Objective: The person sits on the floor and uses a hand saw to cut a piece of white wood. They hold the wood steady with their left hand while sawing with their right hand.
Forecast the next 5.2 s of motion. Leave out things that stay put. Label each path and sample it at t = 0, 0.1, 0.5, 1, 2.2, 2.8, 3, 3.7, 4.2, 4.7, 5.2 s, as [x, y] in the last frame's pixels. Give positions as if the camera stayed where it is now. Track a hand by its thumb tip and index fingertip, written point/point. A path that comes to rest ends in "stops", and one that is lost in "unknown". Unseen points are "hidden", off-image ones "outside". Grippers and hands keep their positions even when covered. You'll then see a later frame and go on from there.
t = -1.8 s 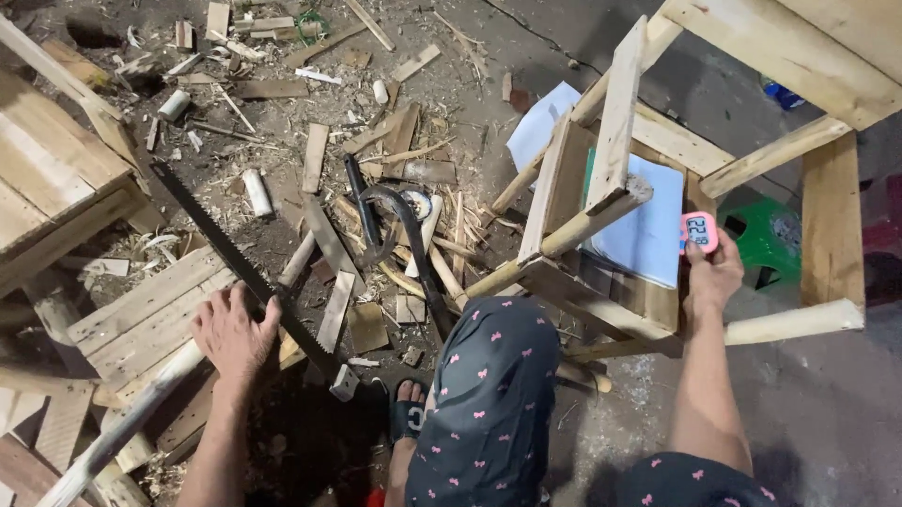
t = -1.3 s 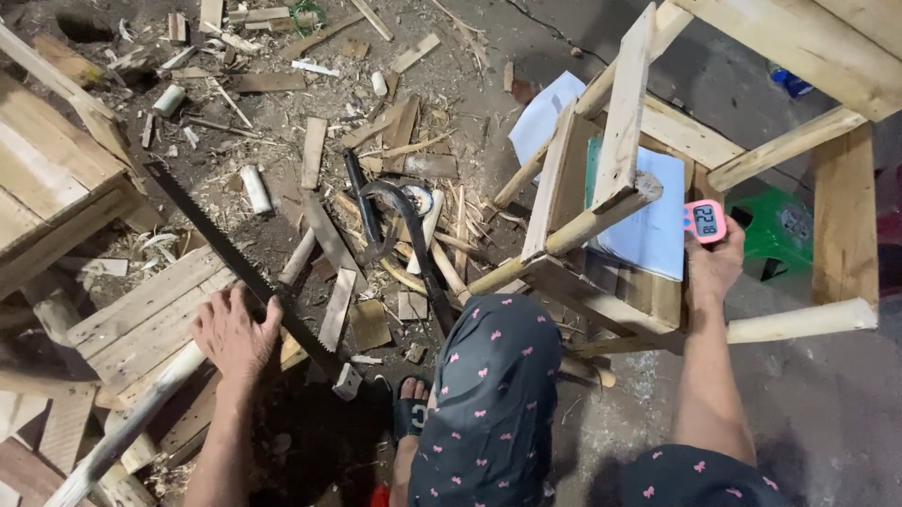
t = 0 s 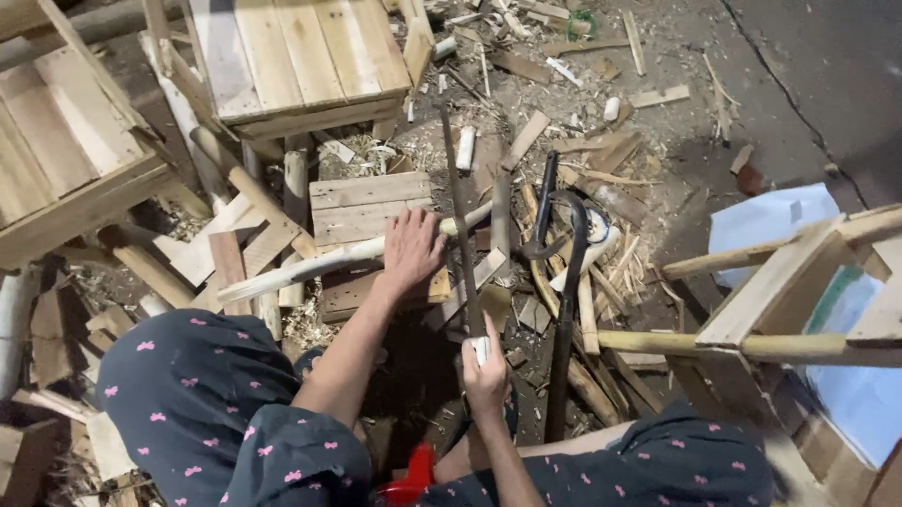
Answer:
hand saw with white grip: [465, 253] [471, 252] [476, 255] [468, 256] [458, 243] [457, 259] [450, 220] [455, 243] [449, 216] [450, 216] [455, 248]
white round wooden pole: [342, 258] [344, 255] [339, 247] [331, 228] stops
left hand: [443, 233]/[429, 222] [444, 231]/[434, 221] [445, 223]/[434, 216] [438, 215]/[425, 218] [447, 215]/[427, 217] [446, 221]/[427, 218] [446, 225]/[429, 219] [440, 227]/[429, 222] [442, 218]/[426, 217] [443, 223]/[425, 219] [428, 214]/[424, 216]
right hand: [469, 348]/[486, 316] [473, 354]/[487, 325] [474, 362]/[490, 333] [469, 362]/[484, 337] [463, 344]/[476, 313] [458, 365]/[467, 340] [453, 319]/[458, 301] [459, 347]/[463, 329] [453, 316]/[459, 303] [453, 316]/[459, 308] [455, 352]/[462, 345]

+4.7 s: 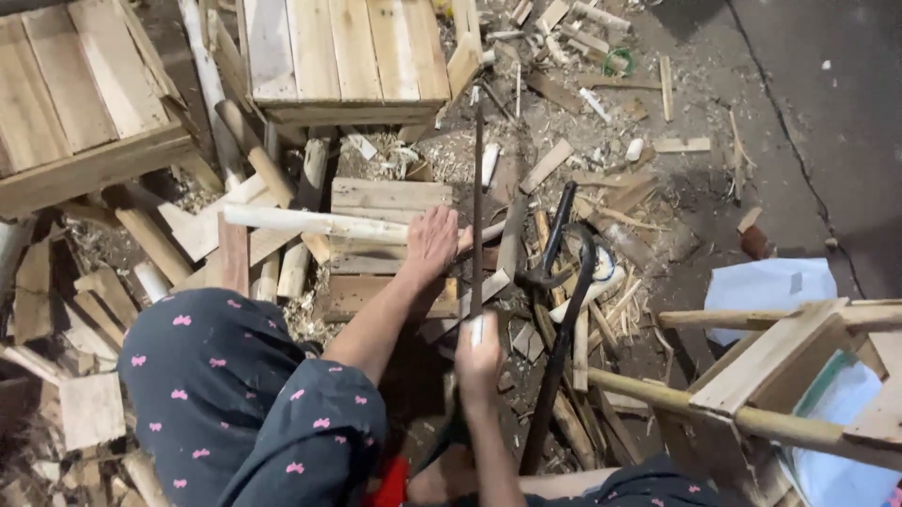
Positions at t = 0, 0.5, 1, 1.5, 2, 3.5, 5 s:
hand saw with white grip: [478, 228] [477, 260] [474, 277] [478, 233] [477, 215] [476, 271] [476, 260]
left hand: [464, 231]/[447, 224] [452, 220]/[447, 221] [452, 218]/[446, 220] [450, 219]/[447, 218] [467, 224]/[450, 220] [451, 228]/[448, 227] [458, 224]/[447, 225]
right hand: [465, 327]/[472, 319] [461, 361]/[469, 356] [459, 381]/[471, 361] [469, 335]/[476, 332] [469, 309]/[478, 304] [463, 372]/[465, 372] [467, 366]/[471, 361]

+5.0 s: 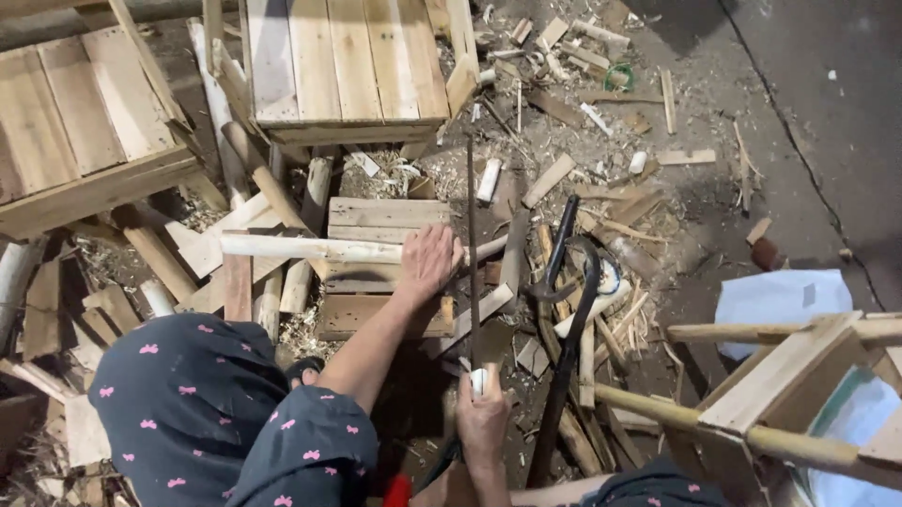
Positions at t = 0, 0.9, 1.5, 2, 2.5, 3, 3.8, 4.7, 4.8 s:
hand saw with white grip: [474, 273] [475, 238] [474, 271] [473, 272] [477, 229] [477, 224] [478, 260] stops
white round wooden pole: [345, 251] [346, 247] [347, 244] [346, 240] [350, 244] [351, 243] [350, 232] [364, 228] [360, 226]
left hand: [456, 237]/[445, 239] [466, 242]/[450, 240] [462, 239]/[448, 237] [465, 238]/[447, 235] [470, 241]/[452, 240] [467, 241]/[450, 238] [473, 235]/[449, 230] [366, 248]/[365, 200] [363, 247]/[360, 201]
right hand: [466, 380]/[471, 375] [462, 328]/[477, 321] [459, 377]/[463, 374] [463, 378]/[468, 372] [465, 318]/[480, 318] [465, 311]/[479, 305] [464, 358]/[473, 354] [473, 350]/[483, 345] [467, 351]/[479, 351]

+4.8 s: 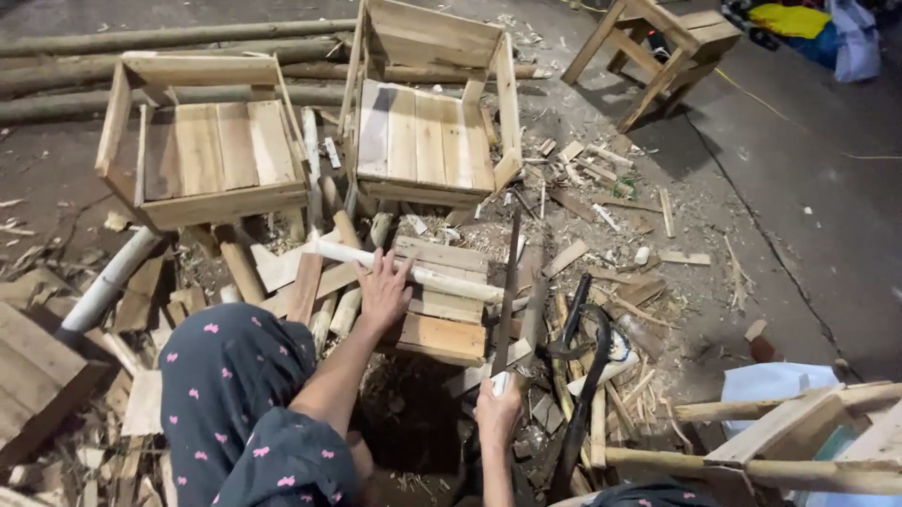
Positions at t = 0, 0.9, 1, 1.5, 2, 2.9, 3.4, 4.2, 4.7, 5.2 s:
hand saw with white grip: [507, 307] [502, 308] [502, 308] [496, 303] [495, 305] [490, 319] [493, 292] [494, 305] [496, 292] [492, 313]
white round wooden pole: [409, 272] [409, 279] [407, 278] [393, 282] stops
left hand: [407, 290]/[413, 252] [428, 275]/[425, 259] [453, 284]/[455, 267] [488, 290]/[473, 289] [485, 287]/[475, 286] [474, 283]/[469, 289] stops
right hand: [488, 381]/[497, 383] [484, 391]/[493, 392] [484, 389]/[495, 388] [480, 387]/[489, 388] [475, 385]/[480, 390] [474, 403]/[484, 393] [479, 373]/[501, 370] [477, 388]/[484, 396] [481, 372]/[490, 377] [478, 404]/[487, 397]

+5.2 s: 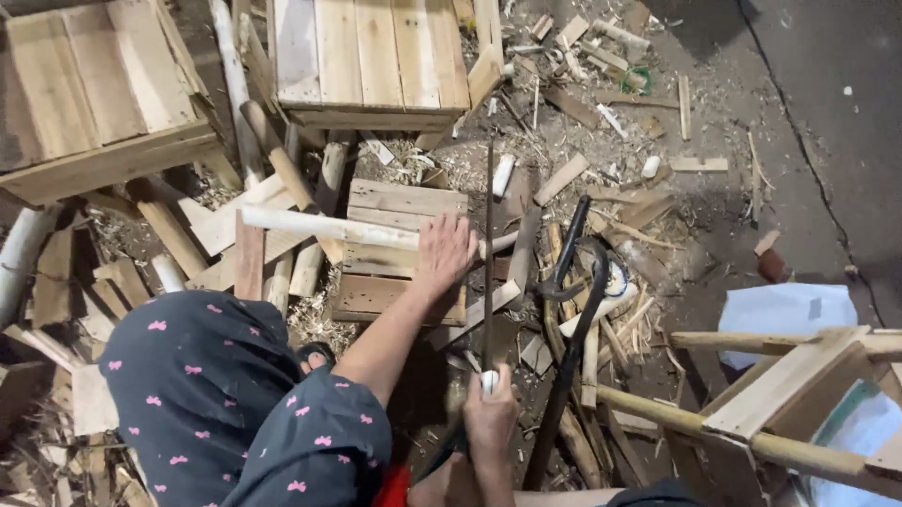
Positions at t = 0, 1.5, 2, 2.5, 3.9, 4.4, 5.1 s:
hand saw with white grip: [489, 270] [492, 256] [512, 267] [502, 264] [485, 276] [497, 255] [494, 245]
left hand: [471, 230]/[460, 232] [473, 228]/[462, 236] [476, 255]/[483, 238] [481, 242]/[463, 232] [473, 224]/[464, 231] [482, 230]/[467, 232] [481, 234]/[465, 234]
right hand: [476, 377]/[486, 368] [475, 360]/[483, 358] [489, 361]/[495, 362] [483, 364]/[492, 364] [471, 382]/[475, 383] [485, 355]/[487, 353] [478, 345]/[481, 343]

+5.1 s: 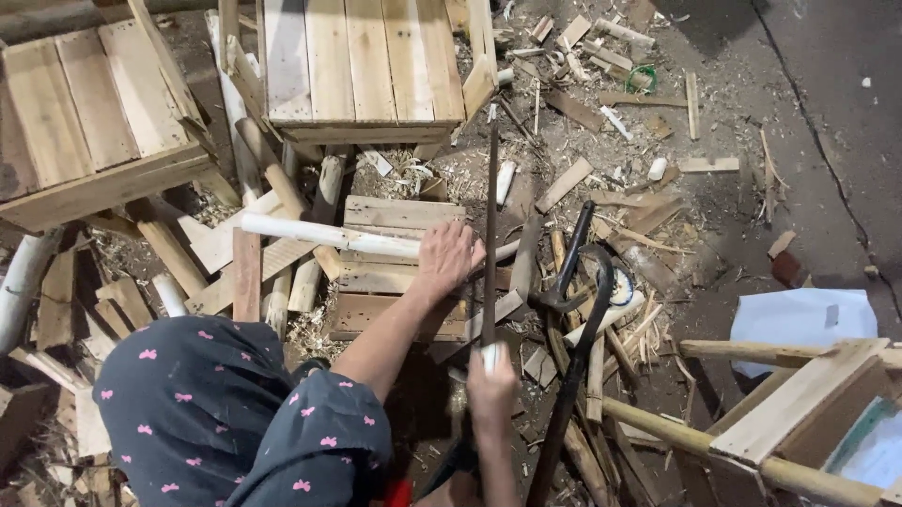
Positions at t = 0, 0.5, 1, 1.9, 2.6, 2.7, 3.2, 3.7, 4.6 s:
hand saw with white grip: [490, 251] [486, 278] [490, 239] [489, 236] [489, 238] [489, 235] [490, 268] stops
right hand: [474, 354]/[477, 352] [472, 388]/[477, 388] [475, 338]/[487, 338] [473, 331]/[485, 327] [474, 329]/[481, 336] [475, 326]/[481, 337] [470, 372]/[474, 374] [467, 376]/[471, 386] [471, 371]/[481, 365]

